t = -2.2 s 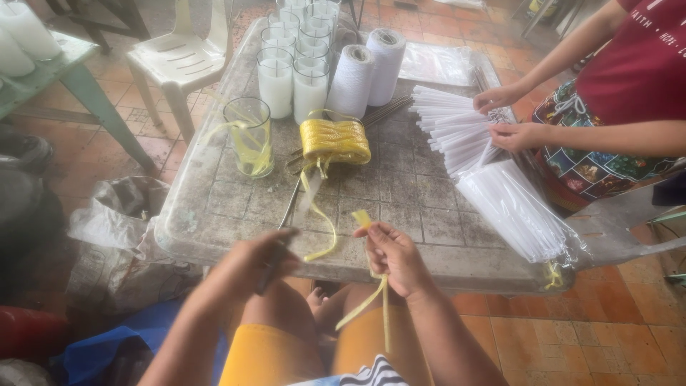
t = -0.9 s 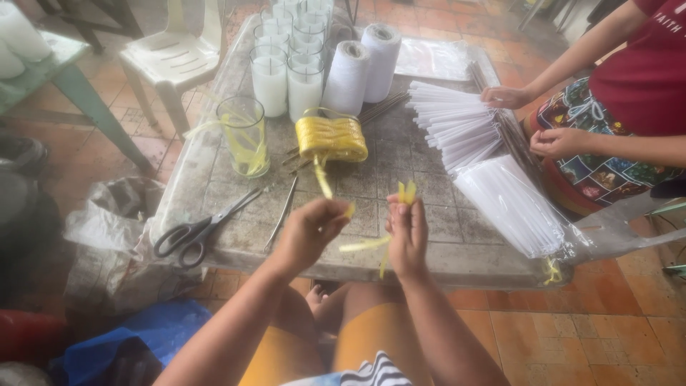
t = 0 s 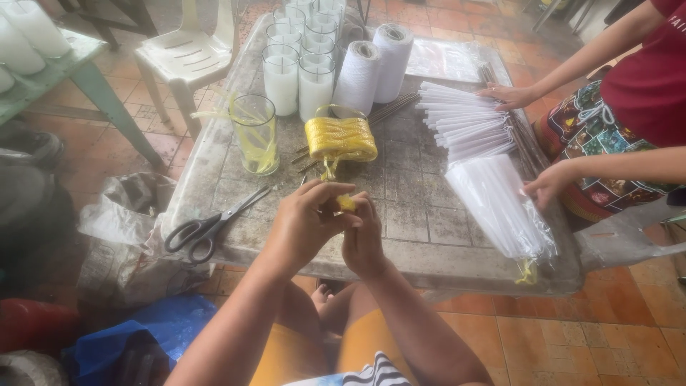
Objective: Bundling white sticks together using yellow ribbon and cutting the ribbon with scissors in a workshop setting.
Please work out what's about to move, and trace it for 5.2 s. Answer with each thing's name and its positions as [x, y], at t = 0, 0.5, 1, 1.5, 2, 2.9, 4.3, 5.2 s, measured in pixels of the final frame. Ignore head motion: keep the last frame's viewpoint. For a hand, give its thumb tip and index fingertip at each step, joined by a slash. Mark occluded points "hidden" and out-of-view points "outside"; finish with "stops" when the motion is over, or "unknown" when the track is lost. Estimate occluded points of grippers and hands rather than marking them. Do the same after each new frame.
black-handled scissors: [214, 225] [214, 225] [214, 225] [214, 225] [214, 225] [220, 233] [326, 200] [243, 214]
bunch of yellow ribbon strips: [347, 206] [349, 231] [348, 231] [349, 225] [360, 227] [380, 232] [382, 229] [341, 238]
left hand: [352, 217]/[350, 189] [345, 229]/[344, 228] [341, 285]/[335, 289] [338, 283]/[335, 289] [304, 270]/[306, 257] [214, 257]/[209, 237] [327, 218]/[326, 218] [316, 213]/[314, 207]
right hand: [358, 218]/[342, 215] [366, 240]/[330, 247] [347, 220]/[335, 220] [350, 201]/[337, 201] [356, 195]/[344, 199] [370, 199]/[359, 204] [372, 197]/[361, 203] [342, 217]/[322, 225]

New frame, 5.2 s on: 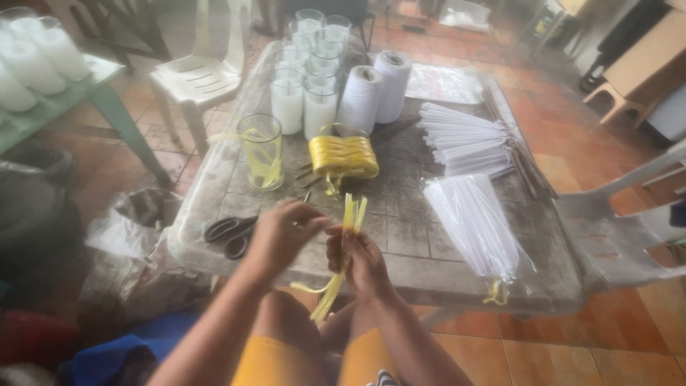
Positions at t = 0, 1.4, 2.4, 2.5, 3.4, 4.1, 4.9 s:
bunch of yellow ribbon strips: [345, 250] [367, 269] [367, 265] [366, 265] [363, 267] [361, 266] [372, 258]
left hand: [321, 225]/[319, 220] [332, 266]/[334, 258] [344, 259]/[341, 258] [342, 258]/[342, 257] [344, 265]/[341, 263] [339, 259]/[335, 257] [295, 302]/[292, 308]
right hand: [346, 229]/[326, 237] [362, 248]/[363, 246] [350, 250]/[352, 242] [352, 250]/[352, 241] [344, 259]/[354, 259] [344, 253]/[350, 248] [377, 234]/[377, 239]

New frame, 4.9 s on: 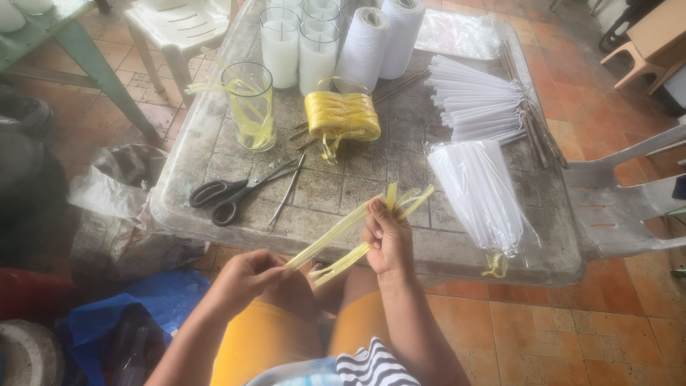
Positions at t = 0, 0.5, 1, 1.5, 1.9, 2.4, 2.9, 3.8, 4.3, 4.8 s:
bunch of yellow ribbon strips: [370, 228] [362, 237] [386, 228] [366, 238] [356, 238] [354, 239] [342, 227] [347, 235] stops
left hand: [286, 271]/[283, 278] [322, 247]/[317, 217] [220, 231]/[208, 225] [309, 252]/[302, 250] [340, 232]/[329, 224] [318, 207]/[329, 208] [329, 193]/[328, 195] [347, 228]/[340, 219] [346, 229]/[341, 225] [344, 223]/[338, 222]
right hand: [376, 204]/[376, 208] [349, 220]/[355, 212] [400, 190]/[390, 197] [357, 214]/[358, 220] [348, 215]/[349, 229] [352, 214]/[341, 212] [346, 216]/[332, 224] [342, 226]/[346, 211] [348, 219]/[355, 211] [350, 218]/[355, 210]

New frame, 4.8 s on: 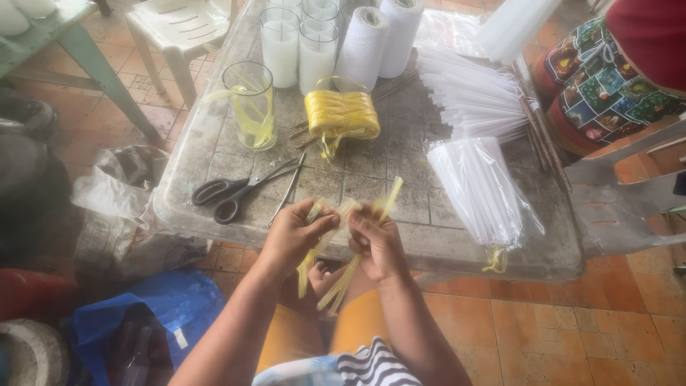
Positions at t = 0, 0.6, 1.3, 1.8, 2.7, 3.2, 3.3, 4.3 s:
bunch of yellow ribbon strips: [343, 231] [342, 230] [322, 220] [330, 239] [322, 237] [290, 204] [290, 202] [318, 235]
left hand: [344, 220]/[337, 220] [352, 229]/[347, 209] [174, 217]/[164, 217] [335, 239]/[324, 233] [313, 207]/[323, 204] [261, 167]/[264, 173] [258, 169]/[260, 178] [331, 200]/[335, 201]
right hand: [349, 216]/[354, 208] [347, 216]/[355, 194] [429, 189]/[429, 195] [339, 223]/[341, 227] [348, 215]/[335, 216] [357, 221]/[348, 224] [376, 208]/[369, 210] [347, 216]/[338, 221]

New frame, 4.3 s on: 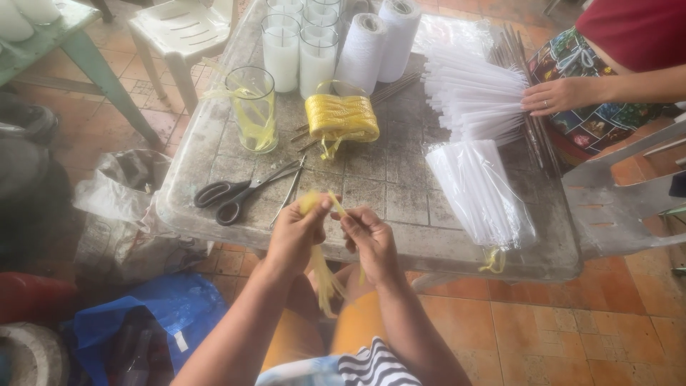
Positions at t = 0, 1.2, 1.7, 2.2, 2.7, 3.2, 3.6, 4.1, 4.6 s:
bunch of yellow ribbon strips: [318, 236] [328, 234] [324, 234] [325, 236] [326, 240] [323, 238] [314, 245] [263, 229] [329, 223]
left hand: [331, 202]/[335, 203] [348, 211]/[341, 209] [350, 225]/[346, 209] [356, 239]/[352, 223] [347, 220]/[341, 214] [350, 215]/[344, 212] [308, 196]/[317, 198] [299, 219]/[297, 210] [364, 207]/[356, 200]
right hand: [346, 218]/[338, 222] [342, 215]/[344, 216] [344, 213]/[350, 216] [363, 211]/[374, 202] [357, 220]/[370, 206] [341, 221]/[350, 214] [393, 195]/[390, 199] [432, 185]/[413, 167] [359, 223]/[348, 185]

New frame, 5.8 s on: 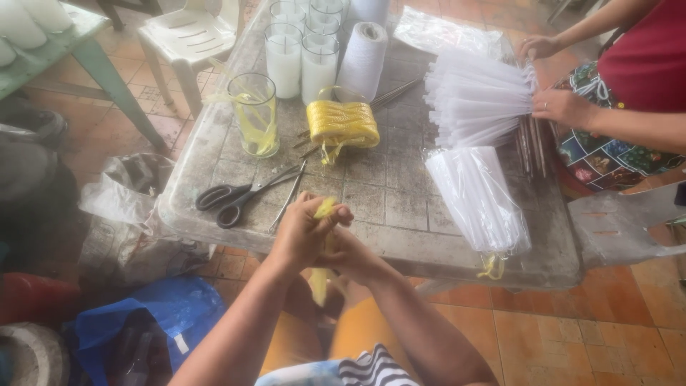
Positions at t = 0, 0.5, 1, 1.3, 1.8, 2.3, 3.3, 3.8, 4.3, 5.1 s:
bunch of yellow ribbon strips: [322, 238] [286, 204] [278, 199] [270, 189] [233, 190] [168, 138] [228, 58] [254, 80] [248, 87] [249, 86]
left hand: [348, 206]/[345, 222] [257, 178]/[238, 154] [262, 221]/[273, 228] [289, 237]/[288, 163] [224, 206]/[251, 214] [178, 162]/[188, 153] [214, 63]/[210, 74] [252, 94]/[254, 103] [251, 93]/[251, 109] [228, 82]/[253, 90]
right hand: [300, 260]/[302, 246] [314, 222]/[314, 240] [306, 183]/[318, 199] [267, 202]/[278, 221] [262, 187]/[263, 197] [229, 146]/[240, 140] [264, 95]/[267, 86] [295, 51]/[299, 42] [288, 36]/[299, 37] [222, 30]/[225, 55]

